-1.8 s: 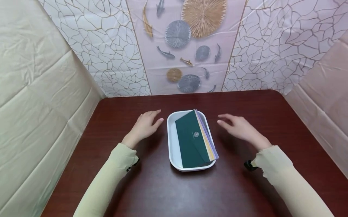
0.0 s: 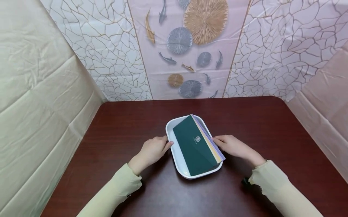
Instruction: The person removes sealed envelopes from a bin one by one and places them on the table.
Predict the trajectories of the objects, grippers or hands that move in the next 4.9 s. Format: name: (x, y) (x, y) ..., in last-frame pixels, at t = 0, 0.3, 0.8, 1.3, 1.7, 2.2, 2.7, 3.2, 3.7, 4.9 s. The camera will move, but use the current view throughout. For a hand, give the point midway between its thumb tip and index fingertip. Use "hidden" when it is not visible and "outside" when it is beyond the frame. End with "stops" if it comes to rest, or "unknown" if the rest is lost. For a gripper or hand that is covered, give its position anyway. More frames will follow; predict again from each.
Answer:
white plastic bin: (194, 148) (194, 148) (192, 146) (193, 146) (193, 146) (191, 145) (188, 140) (187, 135) stops
dark green envelope: (195, 146) (195, 146) (193, 144) (193, 143) (193, 143) (191, 143) (187, 138) (185, 133) stops
left hand: (173, 144) (173, 150) (178, 157) (172, 144) (161, 132) (165, 130) (162, 138) (161, 132) stops
right hand: (214, 141) (216, 138) (208, 128) (216, 121) (229, 140) (223, 144) (218, 128) (216, 124) (217, 124) (201, 126)

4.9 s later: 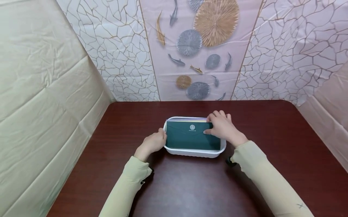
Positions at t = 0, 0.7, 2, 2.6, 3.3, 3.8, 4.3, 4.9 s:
dark green envelope: (193, 136) (191, 136) (193, 136) (195, 136) (195, 131) (202, 131) (206, 137) (205, 137)
right hand: (209, 127) (187, 123) (214, 121) (217, 125) (217, 119) (225, 119) (234, 127) (239, 134)

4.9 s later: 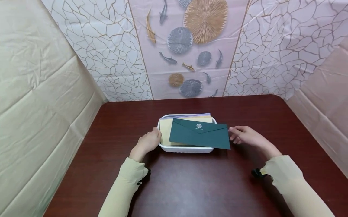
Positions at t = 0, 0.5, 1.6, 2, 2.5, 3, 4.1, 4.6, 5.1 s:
dark green envelope: (199, 133) (199, 133) (199, 135) (205, 134) (217, 130) (239, 120) (254, 114) (250, 115) (244, 117)
right hand: (232, 130) (229, 133) (222, 132) (227, 128) (241, 122) (266, 113) (285, 108) (276, 108) (267, 110)

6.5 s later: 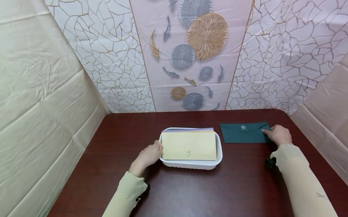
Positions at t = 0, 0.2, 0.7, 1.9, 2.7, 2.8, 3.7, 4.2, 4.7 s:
right hand: (269, 131) (269, 131) (269, 132) (233, 117) (206, 126) (206, 128) (200, 133) (196, 135) (195, 135)

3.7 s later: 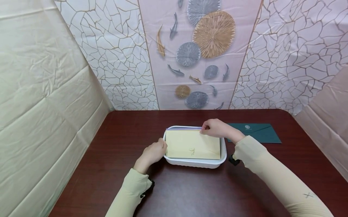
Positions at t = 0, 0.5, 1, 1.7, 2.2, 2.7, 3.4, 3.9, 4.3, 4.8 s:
right hand: (204, 132) (200, 134) (199, 133) (210, 138) (213, 142) (216, 145) (215, 144) (215, 141) (214, 137) (213, 135)

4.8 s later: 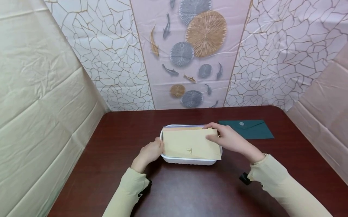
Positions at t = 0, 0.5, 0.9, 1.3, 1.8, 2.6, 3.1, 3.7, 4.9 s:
pale yellow envelope: (191, 144) (192, 144) (193, 143) (193, 143) (192, 143) (192, 143) (194, 143) (204, 144) (213, 143)
right hand: (207, 133) (217, 134) (220, 137) (221, 139) (220, 138) (211, 142) (215, 141) (225, 140) (235, 139)

